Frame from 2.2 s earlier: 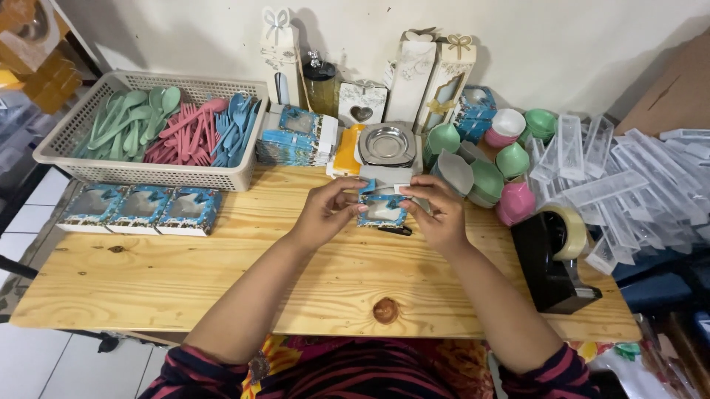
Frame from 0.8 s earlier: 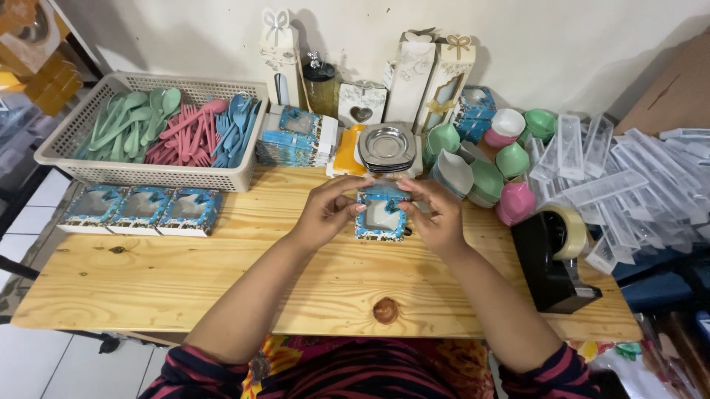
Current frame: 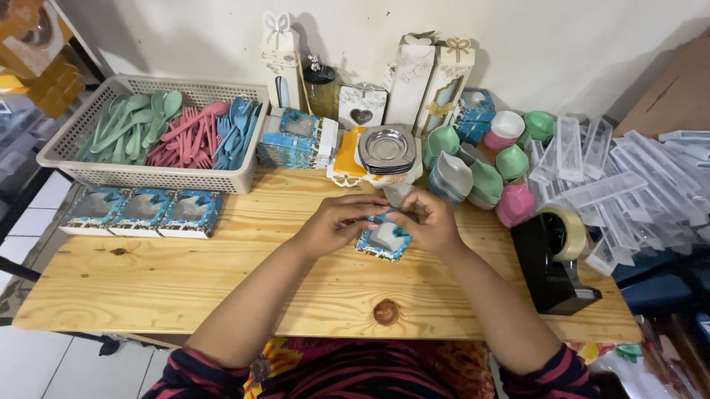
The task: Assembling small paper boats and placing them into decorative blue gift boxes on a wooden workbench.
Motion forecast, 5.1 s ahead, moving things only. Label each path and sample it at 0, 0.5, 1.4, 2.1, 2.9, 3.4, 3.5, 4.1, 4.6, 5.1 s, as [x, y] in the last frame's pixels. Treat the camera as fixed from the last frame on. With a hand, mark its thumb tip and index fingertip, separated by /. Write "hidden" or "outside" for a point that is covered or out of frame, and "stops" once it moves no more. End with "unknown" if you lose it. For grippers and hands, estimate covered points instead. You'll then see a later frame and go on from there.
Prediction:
blue patterned gift box with window: [384, 236] [377, 236] [369, 233] [386, 208] [384, 210] [385, 211] [384, 211] [380, 209] stops
left hand: [379, 221]/[387, 205] [374, 215]/[377, 203] [372, 206]/[367, 200] [397, 245]/[381, 180] [389, 232]/[379, 184] [392, 234]/[380, 186] [392, 235]/[381, 186] [391, 232]/[377, 183] stops
right hand: [390, 216]/[403, 213] [382, 220]/[388, 213] [385, 229]/[374, 193] [397, 208]/[399, 176] [408, 204]/[401, 181] [405, 202]/[396, 180] [405, 203]/[396, 180] [402, 218]/[391, 178] [399, 215]/[387, 174] [403, 215]/[392, 179]

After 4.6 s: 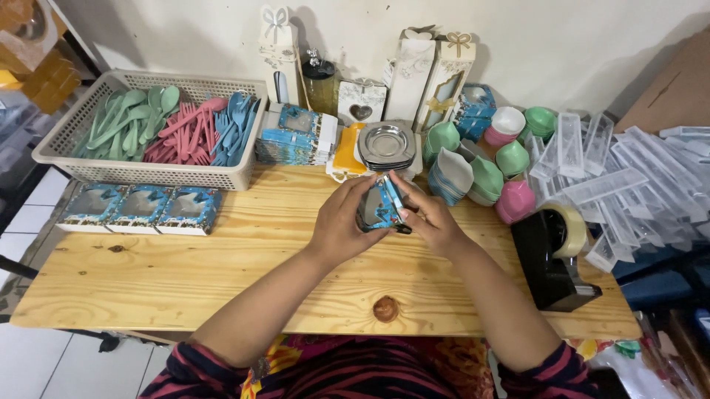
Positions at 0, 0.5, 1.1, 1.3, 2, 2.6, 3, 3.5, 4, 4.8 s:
blue patterned gift box with window: [380, 204] [379, 204] [377, 202] [376, 203] [382, 201] [336, 196] [246, 216] [233, 206] stops
left hand: [390, 228]/[376, 177] [389, 227]/[375, 178] [385, 222]/[369, 177] [385, 223]/[369, 177] [399, 226]/[394, 184] [347, 223]/[329, 186] [267, 233]/[235, 214] [252, 232]/[253, 210] [251, 226]/[249, 205] [247, 226]/[247, 205]
right hand: [400, 211]/[387, 170] [403, 211]/[393, 175] [390, 214]/[388, 176] [388, 214]/[385, 178] [405, 206]/[401, 171] [433, 186]/[411, 176] [434, 182]/[410, 174] [426, 181]/[405, 176] stops

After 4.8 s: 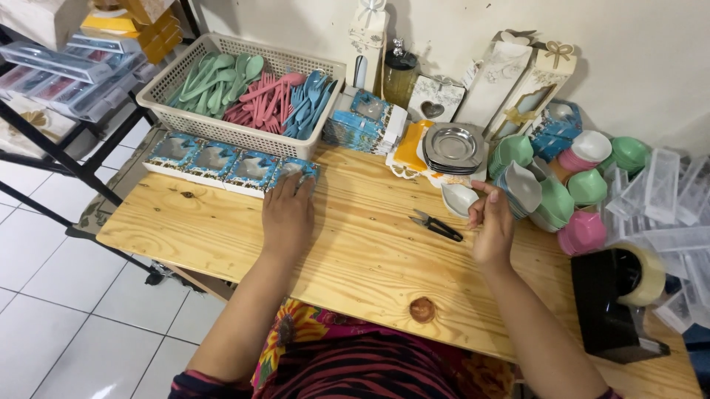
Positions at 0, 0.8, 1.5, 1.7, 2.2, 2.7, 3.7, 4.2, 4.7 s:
left hand: [308, 199]/[312, 180] [307, 201]/[309, 181] [183, 173]/[176, 158] [182, 175]/[177, 156] [181, 171]/[174, 152] [304, 212]/[311, 185] [302, 206]/[308, 184] [302, 204]/[307, 184] [313, 208]/[321, 180]

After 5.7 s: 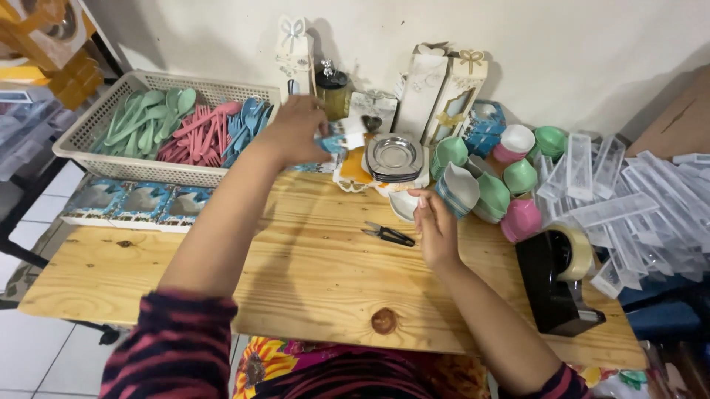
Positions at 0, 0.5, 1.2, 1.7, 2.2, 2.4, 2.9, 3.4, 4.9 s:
blue patterned gift box with window: [333, 137] [382, 210] [387, 204] [387, 204] [392, 202] [397, 206] [398, 215] [398, 222] [397, 225]
left hand: [332, 160]/[321, 140] [369, 194]/[383, 187] [371, 200]/[370, 190] [376, 197]/[373, 189] [377, 197]/[366, 169] [378, 202]/[369, 169] [378, 211]/[369, 159] [379, 219]/[377, 170] [380, 225]/[388, 189]
right hand: [425, 200]/[411, 193] [400, 211]/[399, 196] [413, 203]/[409, 202] [413, 204]/[410, 204] [413, 198]/[413, 194] [421, 196]/[427, 183] [418, 202]/[434, 169] [417, 212]/[430, 169] [416, 210]/[415, 188]

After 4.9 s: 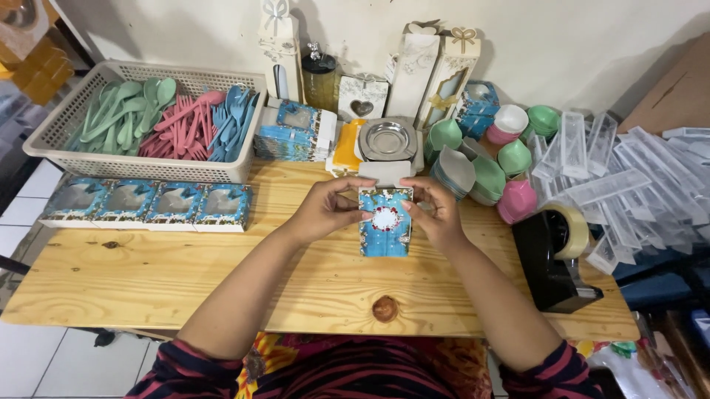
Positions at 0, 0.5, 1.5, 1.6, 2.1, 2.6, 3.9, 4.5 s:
blue patterned gift box with window: [385, 218] [384, 217] [381, 222] [381, 222] [380, 222] [367, 258] [356, 252] [374, 199]
left hand: [367, 219]/[374, 182] [368, 214]/[375, 183] [366, 202]/[358, 174] [365, 201]/[363, 174] [365, 198]/[369, 185] [367, 223]/[374, 209] [364, 213]/[368, 204] [381, 221]/[374, 167]
right hand: [403, 202]/[402, 179] [412, 194]/[404, 183] [408, 196]/[417, 188] [408, 197]/[420, 179] [405, 198]/[403, 187] [401, 206]/[394, 214] [383, 235]/[372, 202] [390, 207]/[395, 174]

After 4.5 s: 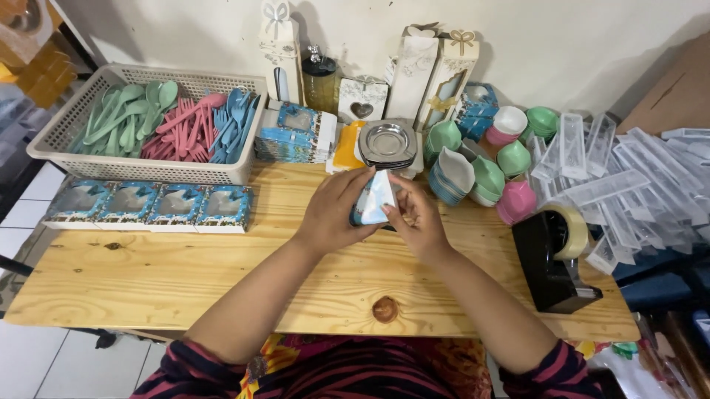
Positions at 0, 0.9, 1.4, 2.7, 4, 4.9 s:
blue patterned gift box with window: [374, 201] [382, 203] [384, 205] [378, 202] [374, 198] [362, 181]
left hand: [381, 222]/[374, 169] [381, 224]/[383, 177] [385, 225]/[385, 178] [384, 225]/[378, 175] [385, 219]/[376, 175] [349, 174]/[348, 162]
right hand: [390, 208]/[395, 175] [405, 197]/[404, 171] [404, 198]/[403, 174] [400, 205]/[399, 167] [389, 213]/[391, 177] [393, 202]/[387, 193]

